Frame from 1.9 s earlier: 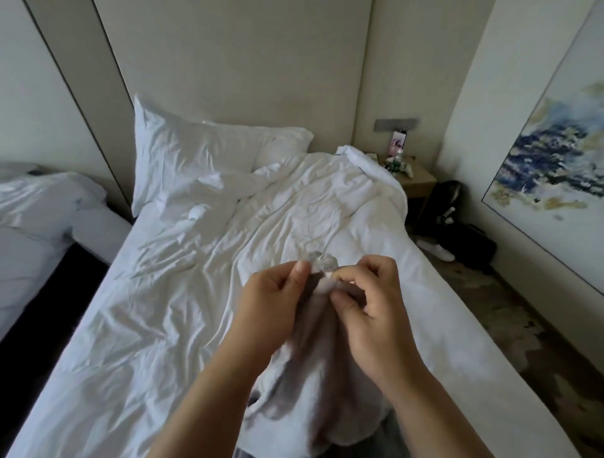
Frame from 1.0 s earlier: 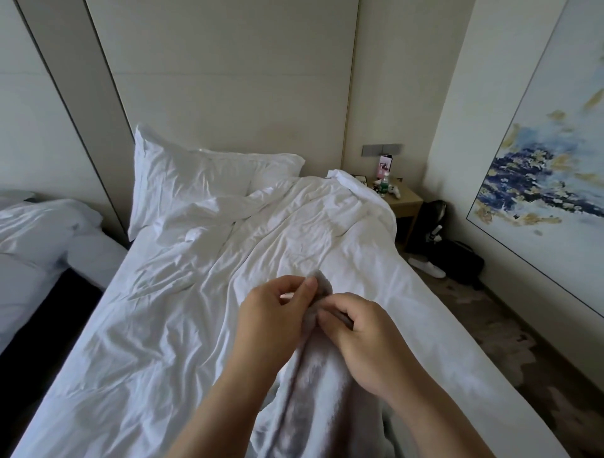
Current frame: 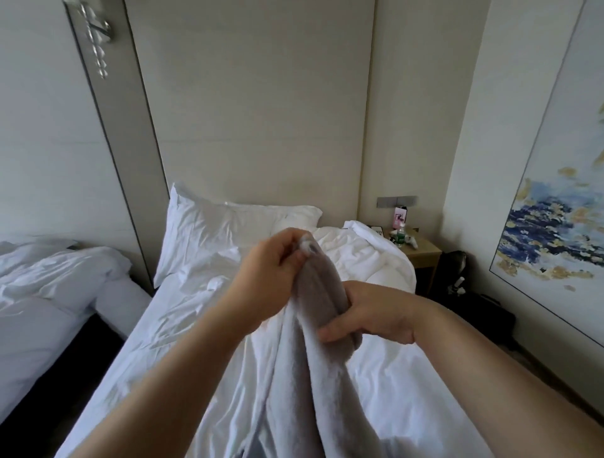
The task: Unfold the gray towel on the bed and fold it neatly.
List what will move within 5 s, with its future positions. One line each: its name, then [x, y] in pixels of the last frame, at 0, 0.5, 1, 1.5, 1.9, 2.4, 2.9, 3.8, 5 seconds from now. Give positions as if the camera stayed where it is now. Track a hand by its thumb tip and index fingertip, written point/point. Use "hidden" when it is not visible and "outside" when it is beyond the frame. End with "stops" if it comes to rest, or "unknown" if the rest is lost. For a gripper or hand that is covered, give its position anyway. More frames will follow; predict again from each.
gray towel: [316, 378] [297, 275] [313, 222] outside outside [327, 351] [331, 374] [333, 418] [328, 411]
left hand: [307, 245]/[320, 252] [168, 110]/[182, 116] [127, 86]/[144, 97] outside outside [270, 305]/[267, 317] [275, 378]/[272, 383] [258, 404]/[256, 414] outside
right hand: [316, 335]/[305, 316] [368, 262]/[370, 254] [459, 128]/[473, 133] outside outside [367, 305]/[366, 313] [384, 384]/[389, 389] [404, 390]/[410, 398] outside

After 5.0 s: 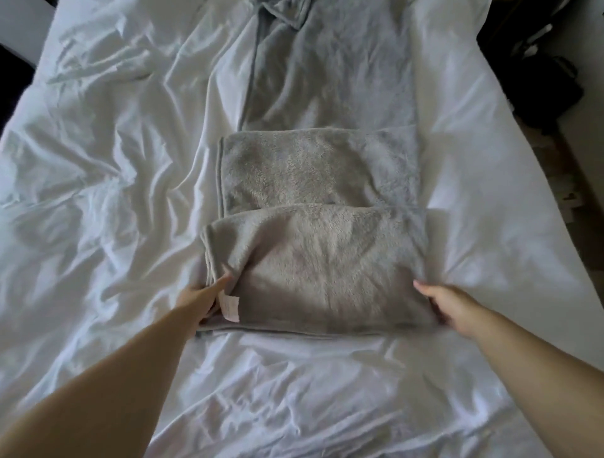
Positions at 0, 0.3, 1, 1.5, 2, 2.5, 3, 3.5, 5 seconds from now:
gray towel: [323, 184] [323, 188] [303, 323] outside hidden hidden hidden [357, 426] outside
left hand: [233, 277]/[221, 301] [238, 313]/[219, 320] outside outside unknown
right hand: [410, 284]/[411, 294] [417, 317]/[412, 319] outside outside outside unknown

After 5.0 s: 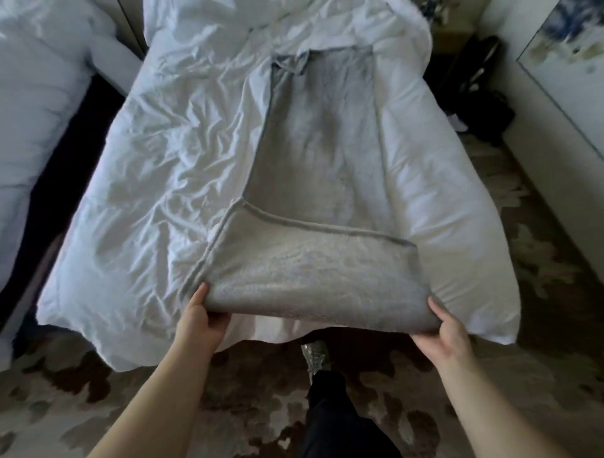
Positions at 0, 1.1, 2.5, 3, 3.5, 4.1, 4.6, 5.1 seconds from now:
gray towel: [319, 203] [321, 246] [321, 145] outside [349, 108] [341, 283] [333, 208] [326, 188]
left hand: [213, 279]/[217, 286] [169, 325]/[175, 329] [252, 203]/[259, 210] outside [240, 130]/[247, 130] [227, 342]/[236, 339] [232, 235]/[239, 245] [265, 211]/[266, 221]
right hand: [423, 298]/[417, 288] [483, 344]/[474, 345] [394, 209]/[387, 212] outside [466, 137]/[460, 142] [488, 352]/[483, 346] [461, 251]/[456, 255] [384, 220]/[376, 228]

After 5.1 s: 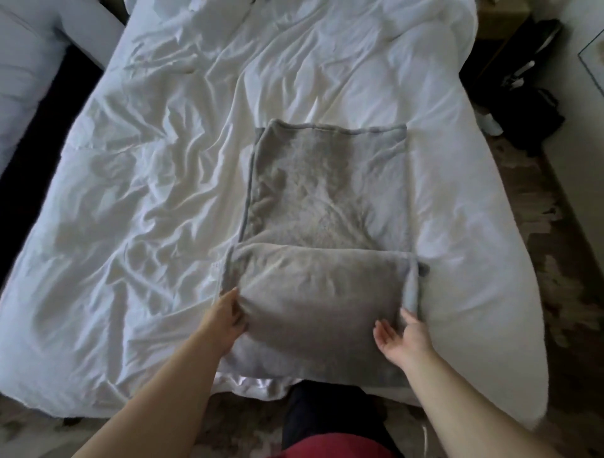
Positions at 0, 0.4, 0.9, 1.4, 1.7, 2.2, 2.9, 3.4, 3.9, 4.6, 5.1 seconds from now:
gray towel: [326, 255] [322, 256] [332, 213] outside [382, 41] [315, 387] outside outside [313, 397] [321, 286] [319, 279]
left hand: [243, 290]/[246, 293] [240, 338]/[221, 351] [234, 241]/[246, 237] outside [161, 18]/outside [195, 446]/[203, 440] outside outside [165, 404]/[184, 405] [254, 282]/[239, 286] [255, 251]/[248, 254]
right hand: [396, 307]/[385, 313] [386, 357]/[384, 365] [420, 235]/[409, 238] outside [603, 14]/[561, 10] [431, 454]/[422, 431] outside outside outside/[456, 444] [380, 286]/[384, 297] [386, 257]/[384, 267]

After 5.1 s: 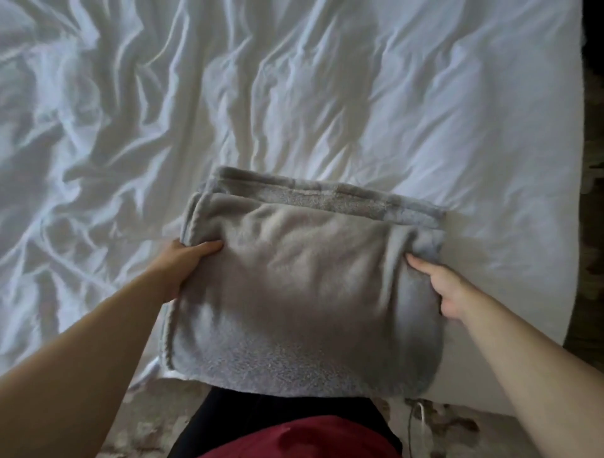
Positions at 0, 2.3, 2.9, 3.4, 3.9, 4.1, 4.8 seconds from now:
gray towel: [307, 283] [210, 255] [222, 251] [221, 263] [235, 252] [225, 256] [220, 254]
left hand: [222, 241]/[214, 243] [148, 289]/[170, 293] [192, 308]/[201, 265] [154, 267]/[168, 266] [184, 218]/[169, 222] [162, 241]/[133, 231] [202, 285]/[177, 272]
right hand: [399, 259]/[393, 266] [132, 286]/[157, 292] [253, 226]/[273, 193] [202, 182]/[222, 154] [232, 162]/[254, 157] [219, 180]/[232, 130] [205, 229]/[189, 196]

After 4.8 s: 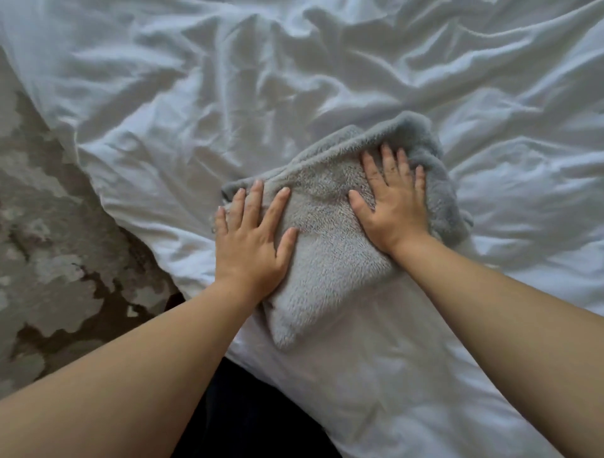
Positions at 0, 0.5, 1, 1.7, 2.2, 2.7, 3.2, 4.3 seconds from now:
gray towel: [332, 222] [331, 211] [341, 213] [342, 225] [340, 223] [354, 221] [359, 228] [340, 224]
left hand: [295, 227]/[281, 188] [287, 230]/[283, 201] [286, 225]/[280, 191] [310, 188]/[307, 180] [377, 213]/[405, 187] [354, 218]/[372, 190] [393, 192]/[406, 170] [371, 177]/[382, 152]
right hand: [351, 191]/[364, 150] [341, 191]/[361, 163] [346, 189]/[366, 157] [371, 264]/[392, 279] [336, 246]/[374, 239] [331, 253]/[356, 246] [422, 207]/[443, 202] [393, 201]/[420, 200]

